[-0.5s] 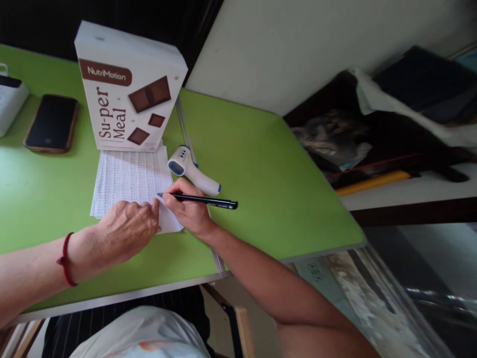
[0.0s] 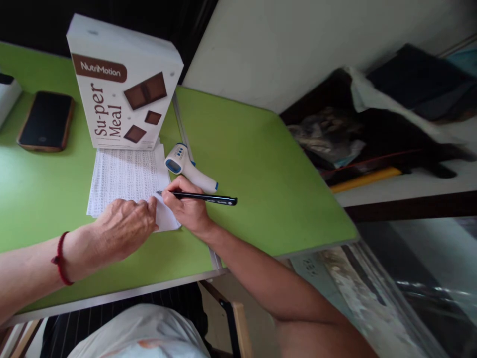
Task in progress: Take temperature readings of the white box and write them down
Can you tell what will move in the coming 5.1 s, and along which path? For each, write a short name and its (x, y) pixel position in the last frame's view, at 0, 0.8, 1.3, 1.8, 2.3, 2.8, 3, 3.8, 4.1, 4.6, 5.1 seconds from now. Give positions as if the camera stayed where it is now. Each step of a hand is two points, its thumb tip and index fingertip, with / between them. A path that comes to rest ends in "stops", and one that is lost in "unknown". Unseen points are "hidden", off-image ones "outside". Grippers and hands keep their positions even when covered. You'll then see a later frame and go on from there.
white Super Meal box: (125, 88) (125, 88) (125, 88) (125, 88) (125, 88) (125, 88) (125, 88) (125, 88) (120, 95) (124, 95) (142, 118)
white and blue infrared thermometer: (189, 168) (189, 168) (189, 168) (189, 168) (189, 168) (189, 168) (189, 168) (189, 168) (189, 168) (189, 168) (202, 151)
black pen: (198, 197) (200, 197) (202, 195) (201, 195) (202, 194) (213, 192) (230, 185) (139, 198) (139, 200) stops
left hand: (145, 222)/(153, 201) (152, 222)/(151, 201) (153, 222)/(151, 202) (153, 222)/(150, 203) (154, 221)/(150, 203) (153, 221)/(150, 205) (147, 222)/(150, 209) (133, 130)/(102, 94) (116, 137)/(99, 102) (114, 137)/(112, 129) (124, 147)/(123, 134)
right hand: (165, 190)/(170, 199) (166, 190)/(171, 197) (168, 189)/(173, 198) (169, 189)/(175, 198) (168, 188)/(173, 197) (175, 184)/(177, 188) (188, 178)/(186, 178) (156, 203)/(152, 196) (150, 214)/(144, 199) (162, 194)/(159, 187) (184, 166)/(187, 161)

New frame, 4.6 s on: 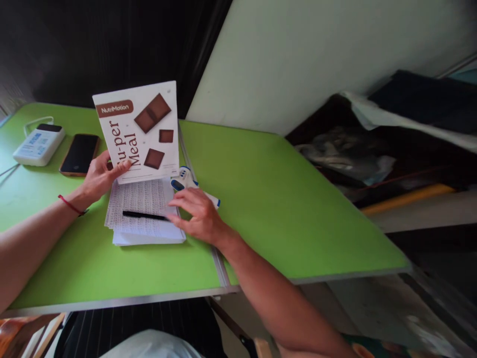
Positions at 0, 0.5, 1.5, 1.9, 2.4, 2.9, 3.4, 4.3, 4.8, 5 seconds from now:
white Super Meal box: (139, 133) (153, 148) (150, 146) (149, 146) (150, 147) (152, 143) (152, 143) (153, 142) (132, 121) (138, 125)
white and blue infrared thermometer: (192, 185) (201, 173) (167, 194) (168, 193) (168, 192) (171, 187) (170, 186) (176, 182) (190, 182) (189, 183)
left hand: (132, 163)/(130, 157) (139, 171)/(138, 160) (139, 176)/(135, 162) (138, 176)/(136, 164) (139, 181)/(135, 163) (141, 184)/(136, 162) (143, 185)/(137, 161) (143, 185)/(135, 162) (128, 167)/(113, 142) (129, 168)/(112, 141)
right hand: (170, 210)/(168, 204) (189, 185)/(193, 181) (159, 201)/(159, 198) (159, 201)/(159, 201) (159, 204)/(160, 203) (159, 203)/(160, 204) (160, 204)/(161, 204) (166, 202)/(167, 202) (184, 196)/(190, 188) (183, 197)/(190, 188)

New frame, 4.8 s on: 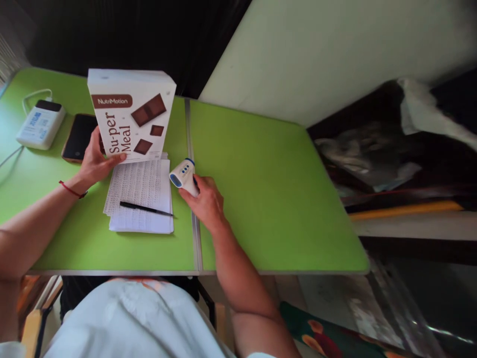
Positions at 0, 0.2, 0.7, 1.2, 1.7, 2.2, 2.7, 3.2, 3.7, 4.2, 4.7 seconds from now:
black pen: (147, 209) (147, 209) (149, 209) (203, 184) (190, 214) (188, 211) (187, 212) (189, 210) (191, 211) (189, 211) (195, 209)
left hand: (127, 159)/(113, 130) (128, 158)/(112, 127) (122, 149)/(100, 131) (153, 233)/(149, 221) (160, 230)/(154, 215) (155, 227)/(153, 214) (155, 227)/(153, 215) (155, 227)/(152, 216) (155, 227)/(154, 213) stops
right hand: (179, 188)/(187, 179) (179, 188)/(187, 179) (161, 216)/(162, 208) (180, 197)/(182, 199) (165, 206)/(168, 205) (165, 204)/(168, 208) (164, 204)/(167, 209) (166, 203)/(169, 208) (167, 203)/(170, 208) (167, 203)/(170, 208) (171, 202)/(173, 207)

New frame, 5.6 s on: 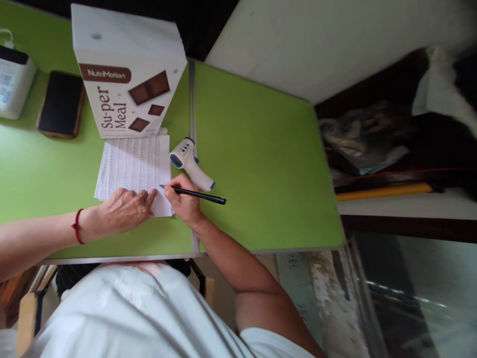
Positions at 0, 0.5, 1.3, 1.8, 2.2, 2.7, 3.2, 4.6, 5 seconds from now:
white Super Meal box: (129, 74) (129, 74) (129, 74) (129, 74) (126, 84) (147, 102) (148, 97) stops
white and blue infrared thermometer: (190, 164) (190, 164) (190, 164) (190, 164) (190, 164) (190, 164) (187, 164) (160, 162) (158, 162)
black pen: (193, 193) (197, 192) (142, 190) (140, 196) stops
left hand: (150, 211)/(150, 196) (150, 211)/(150, 197) (137, 216)/(140, 218) (109, 138)/(82, 129) (118, 132)/(101, 92) (129, 136)/(130, 118) (127, 140)/(129, 124) (127, 146)/(127, 121) (127, 145)/(127, 122)
right hand: (166, 185)/(168, 190) (169, 183)/(171, 187) (156, 192)/(153, 188) (156, 196)/(151, 189) (155, 197)/(150, 192) (154, 198)/(150, 192) (186, 176)/(193, 165) (147, 174)/(150, 173) (146, 172)/(148, 174)

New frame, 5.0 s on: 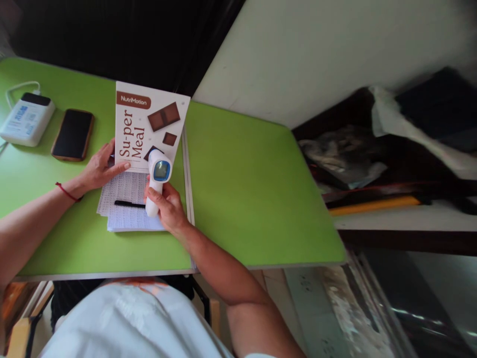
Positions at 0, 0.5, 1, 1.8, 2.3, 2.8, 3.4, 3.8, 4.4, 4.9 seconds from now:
white Super Meal box: (149, 128) (149, 128) (148, 130) (149, 129) (150, 135) (138, 113) (143, 116) stops
white and blue infrared thermometer: (157, 180) (157, 181) (159, 183) (179, 193) (179, 186) stops
black pen: (138, 205) (138, 205) (138, 205) (138, 205) (138, 205) (142, 205) (185, 185) (188, 212) (182, 211) (182, 211)
left hand: (130, 166)/(130, 147) (130, 167)/(130, 147) (131, 168)/(131, 148) (131, 166)/(130, 144) (132, 170)/(128, 150) (127, 155)/(116, 129) (136, 181)/(129, 177) (136, 221)/(150, 207) stops
right hand: (147, 189)/(149, 190) (147, 191)/(148, 190) (155, 186)/(152, 191) (175, 205)/(175, 195) (175, 195)/(180, 185) (159, 206)/(160, 205) (174, 199)/(175, 199) (163, 203)/(166, 206) (161, 206)/(164, 212) (161, 206)/(164, 213)

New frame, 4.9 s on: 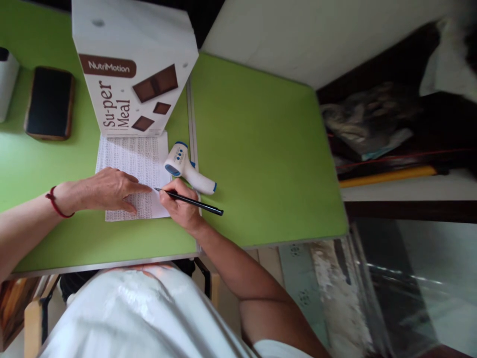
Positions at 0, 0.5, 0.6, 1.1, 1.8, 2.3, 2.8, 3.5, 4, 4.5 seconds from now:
white Super Meal box: (134, 68) (134, 68) (134, 68) (134, 68) (134, 68) (134, 68) (134, 68) (134, 68) (130, 75) (139, 97)
black pen: (189, 200) (191, 200) (190, 200) (193, 199) (196, 200) (197, 200) (193, 199) (191, 209) (137, 194) (138, 193)
left hand: (134, 211)/(151, 192) (134, 211)/(150, 191) (134, 211)/(151, 191) (134, 209)/(151, 190) (134, 209)/(151, 190) (134, 209)/(150, 190) (135, 208)/(150, 191) (111, 123)/(110, 128) (120, 131)/(102, 83) (114, 137)/(110, 106)
right hand: (162, 191)/(165, 198) (163, 190)/(167, 196) (163, 190)/(167, 197) (165, 189)/(168, 197) (169, 189)/(172, 197) (169, 189)/(172, 197) (166, 189)/(170, 196) (175, 188)/(168, 182) (151, 198)/(145, 188) (177, 176)/(186, 157)

